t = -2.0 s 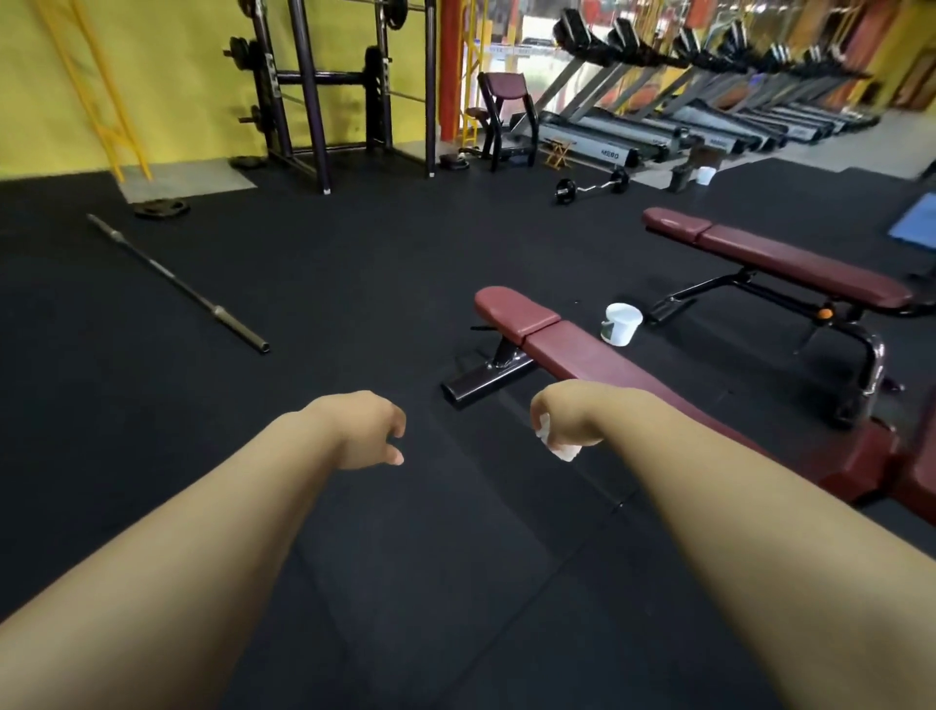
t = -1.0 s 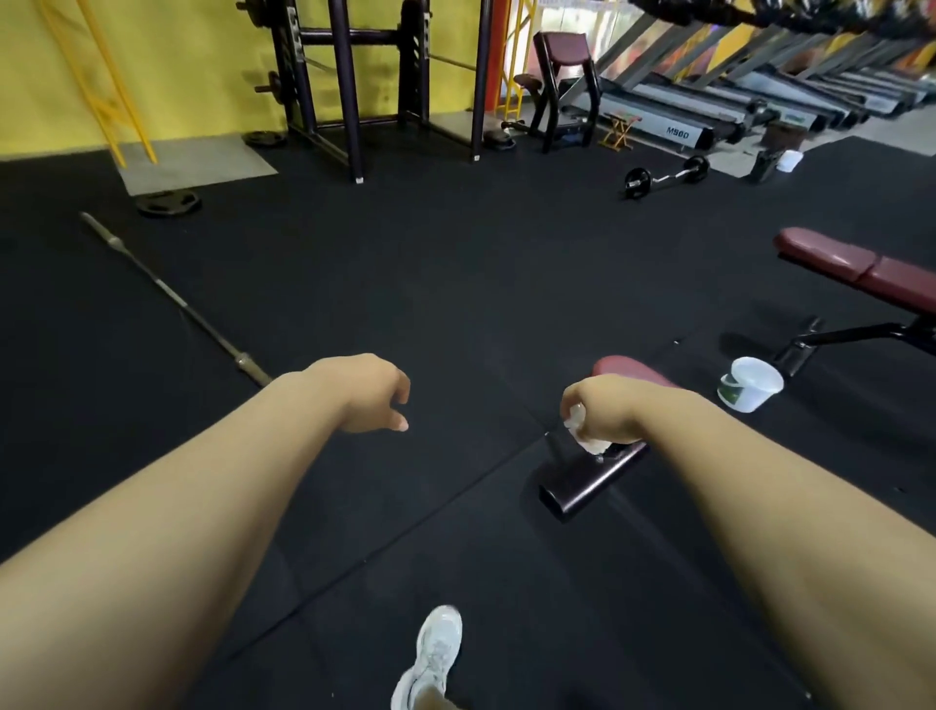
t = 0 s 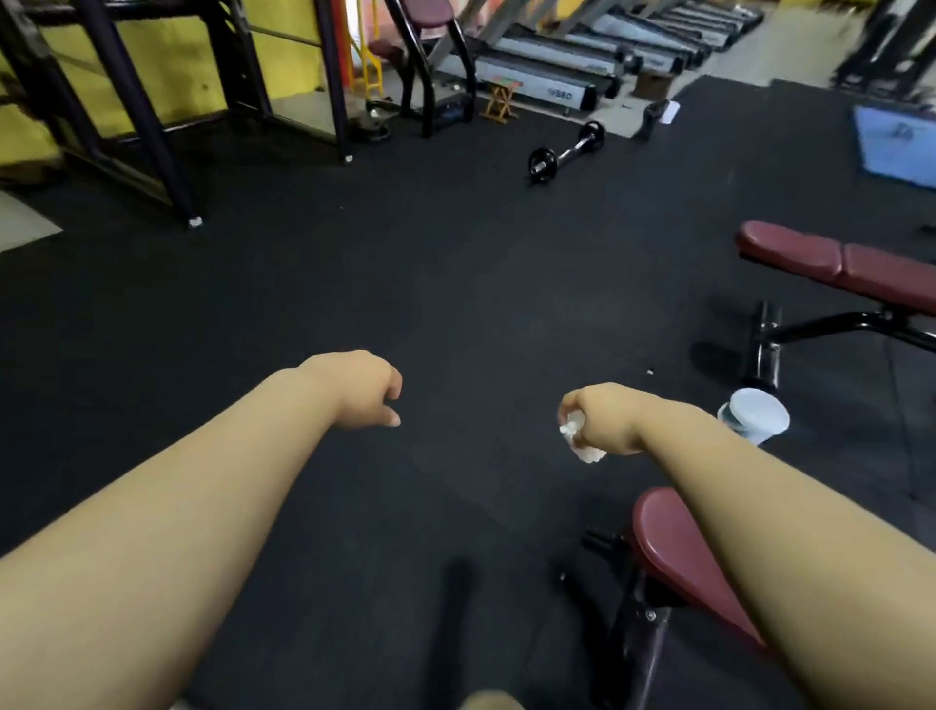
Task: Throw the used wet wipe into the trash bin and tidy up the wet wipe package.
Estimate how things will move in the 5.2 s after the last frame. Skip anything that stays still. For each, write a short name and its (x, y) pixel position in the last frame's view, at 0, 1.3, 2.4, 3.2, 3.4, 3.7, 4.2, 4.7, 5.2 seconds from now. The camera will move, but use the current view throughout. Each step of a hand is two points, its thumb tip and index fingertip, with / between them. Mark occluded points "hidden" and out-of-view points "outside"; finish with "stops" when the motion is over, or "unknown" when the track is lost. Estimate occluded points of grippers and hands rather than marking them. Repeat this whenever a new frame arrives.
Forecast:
crumpled white wet wipe: (579, 439) hidden (774, 405) hidden hidden hidden hidden hidden hidden
blue penguin wet wipe package: hidden (733, 478) (733, 478) (744, 481) (734, 493) (739, 487) (734, 498) (726, 494) (738, 470)
left hand: (403, 411)/(398, 394) (694, 271)/(692, 274) (751, 383)/(748, 385) (762, 437)/(767, 441) (754, 446)/(757, 448) (749, 447)/(753, 449) (747, 448)/(752, 451) (748, 426)/(752, 434) (747, 421)/(760, 431)
right hand: (595, 442)/(567, 433) (775, 324)/(768, 331) (775, 403)/(778, 406) (765, 478)/(768, 487) (751, 495)/(761, 508) (765, 493)/(764, 500) (729, 485)/(737, 491) (735, 486)/(743, 507) (744, 466)/(758, 471)

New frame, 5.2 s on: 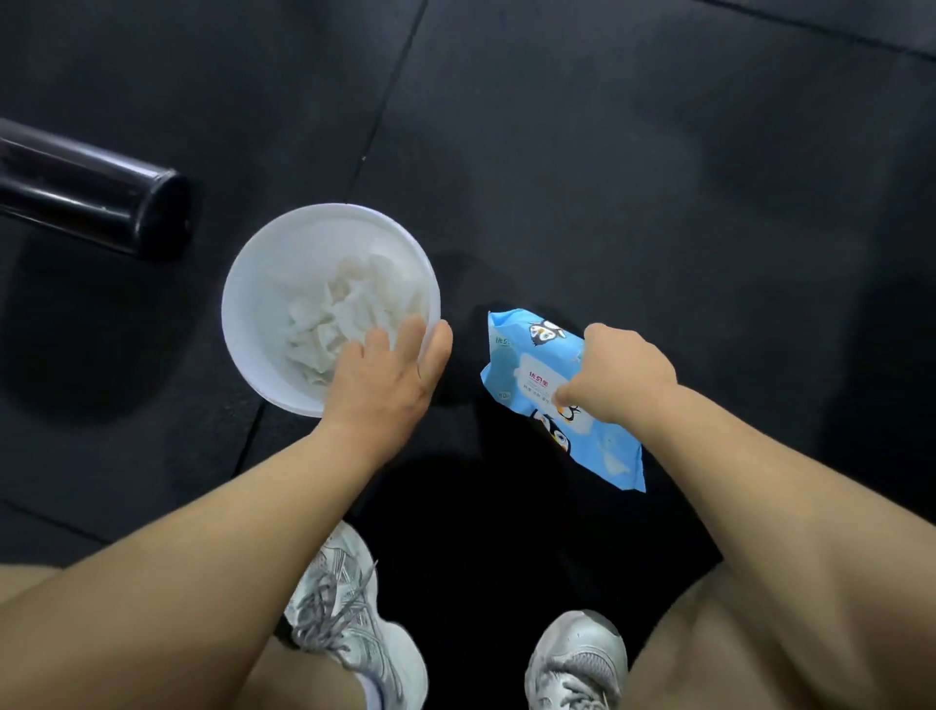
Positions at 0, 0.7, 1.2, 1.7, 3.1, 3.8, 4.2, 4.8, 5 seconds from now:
small white plastic trash bucket: (331, 309) (332, 310) (300, 313) hidden hidden hidden hidden hidden hidden
blue penguin wet wipe package: (560, 397) (558, 406) (591, 347) hidden hidden hidden hidden hidden hidden
left hand: (393, 371)/(424, 324) (384, 395)/(427, 327) (284, 313)/(272, 310) unknown
right hand: (566, 393)/(596, 367) (564, 397)/(586, 367) (603, 327)/(607, 297) unknown

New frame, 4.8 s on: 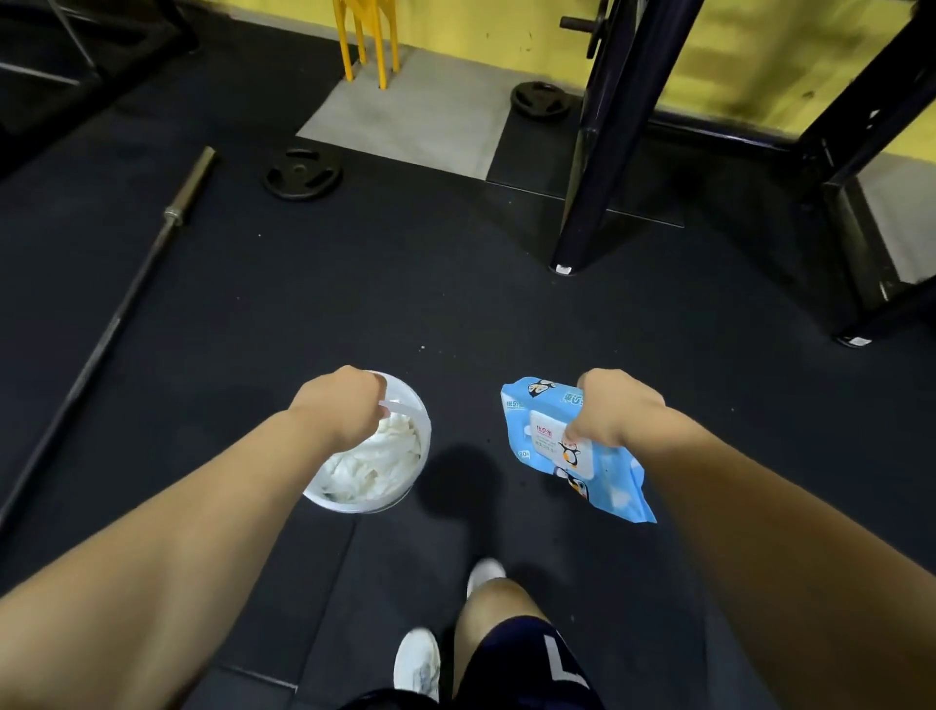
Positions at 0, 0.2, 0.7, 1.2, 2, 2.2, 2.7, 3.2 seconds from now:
small white plastic trash bucket: (370, 447) (389, 344) (406, 162) (371, 58) (391, 8) (391, 17) (402, 67) (411, 100)
blue penguin wet wipe package: (573, 448) (566, 348) (534, 170) (477, 73) (465, 24) (459, 30) (448, 88) (442, 134)
left hand: (380, 396)/(372, 400) (394, 299)/(389, 303) (401, 125)/(395, 131) (376, 35)/(373, 43) outside (390, 7)/(389, 12) (405, 66)/(405, 71) (416, 95)/(415, 99)
right hand: (572, 428)/(583, 410) (562, 333)/(573, 317) (527, 157)/(536, 144) (472, 64)/(485, 57) (464, 18)/(470, 15) (458, 26)/(463, 23) (447, 84)/(453, 85) (448, 128)/(454, 129)

